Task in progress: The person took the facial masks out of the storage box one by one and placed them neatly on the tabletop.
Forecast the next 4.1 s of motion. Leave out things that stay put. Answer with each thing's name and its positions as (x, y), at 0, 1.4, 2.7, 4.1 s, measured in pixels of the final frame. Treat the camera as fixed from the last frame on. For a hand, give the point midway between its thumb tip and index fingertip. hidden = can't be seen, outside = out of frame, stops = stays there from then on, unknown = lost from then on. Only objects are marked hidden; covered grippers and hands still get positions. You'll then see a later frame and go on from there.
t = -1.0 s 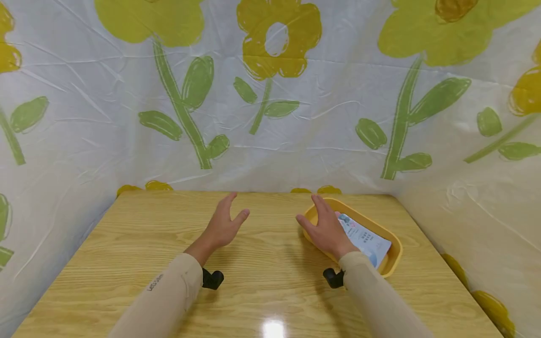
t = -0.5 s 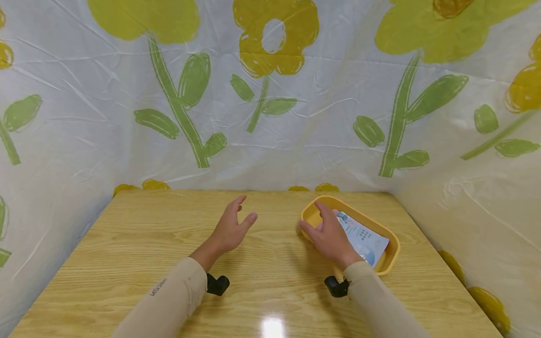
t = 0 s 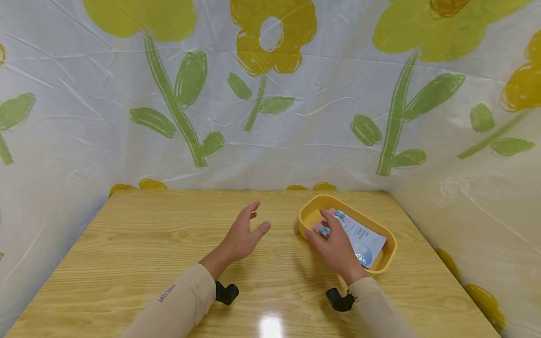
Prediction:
yellow plastic storage box: (348, 234) (348, 236) (347, 236) (348, 249)
left hand: (273, 213) (289, 224) (309, 222) (319, 222)
right hand: (322, 220) (383, 245) (394, 253) (396, 268)

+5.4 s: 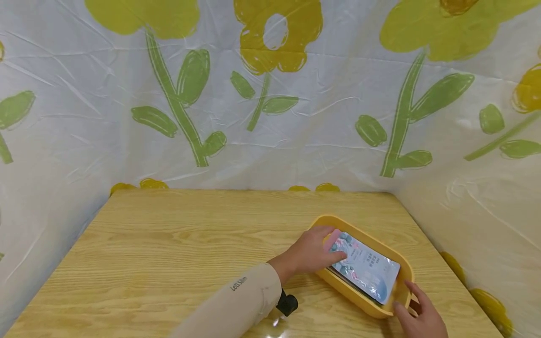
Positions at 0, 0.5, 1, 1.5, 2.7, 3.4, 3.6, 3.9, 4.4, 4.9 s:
blue floral facial mask packet: (363, 266) (363, 266) (367, 267) (368, 267) (374, 266) (374, 269) (375, 270) (378, 272) (380, 269) (379, 257)
left hand: (350, 243) (354, 247) (352, 243) (352, 250) (353, 252) (356, 257) (357, 257) (361, 258) (367, 260) (361, 246)

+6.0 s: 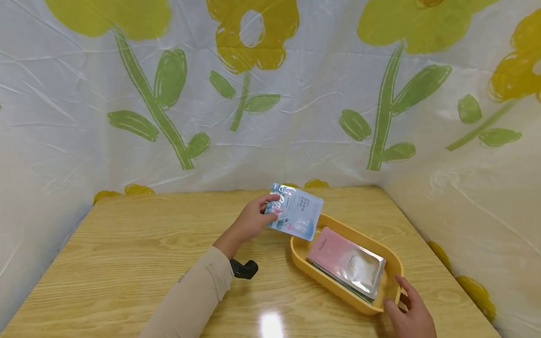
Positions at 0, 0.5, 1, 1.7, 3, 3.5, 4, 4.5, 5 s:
blue floral facial mask packet: (293, 211) (270, 201) (252, 201) (235, 205) (238, 208) (238, 204) stops
left hand: (288, 206) (265, 199) (248, 199) (231, 203) (233, 212) (233, 210) (232, 206) (231, 207) (231, 200)

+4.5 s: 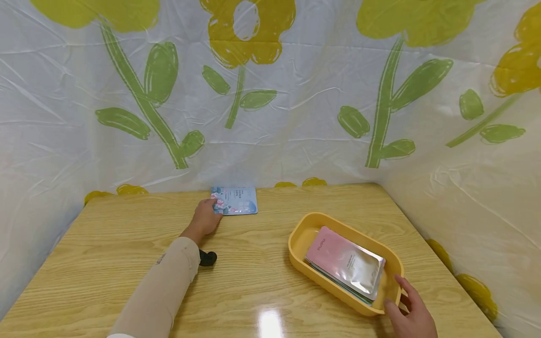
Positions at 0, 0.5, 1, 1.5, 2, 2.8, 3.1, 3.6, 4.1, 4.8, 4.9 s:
left hand: (227, 207) (227, 200) (246, 197) (282, 201) (314, 217) (339, 242) (336, 243) (335, 245) (335, 246) (337, 249) (337, 251)

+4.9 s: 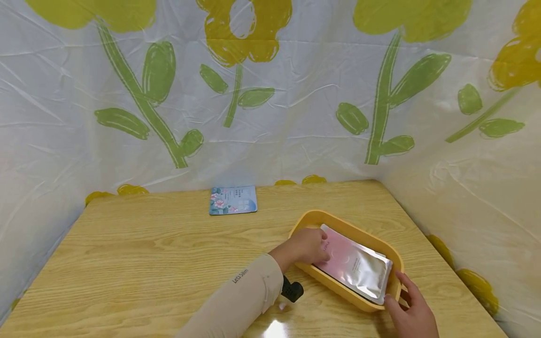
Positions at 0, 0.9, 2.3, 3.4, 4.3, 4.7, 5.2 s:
pink and silver facial mask packet: (351, 263) (352, 264) (342, 246) (273, 217) (239, 223) (233, 227) (234, 230)
left hand: (337, 248) (340, 245) (332, 230) (262, 210) (228, 221) (223, 225) (224, 228)

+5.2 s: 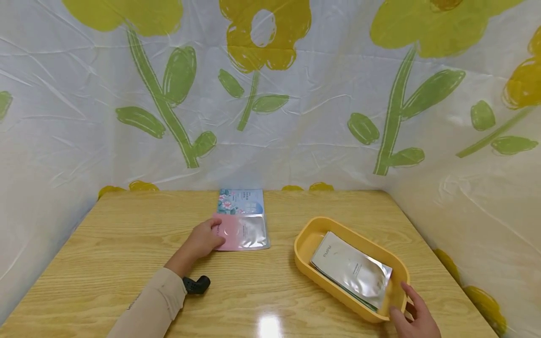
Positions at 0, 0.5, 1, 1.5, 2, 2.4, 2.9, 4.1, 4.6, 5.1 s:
left hand: (231, 230) (231, 230) (230, 230) (272, 230) (326, 248) (340, 256) (337, 254) (335, 254) (343, 256) (349, 259)

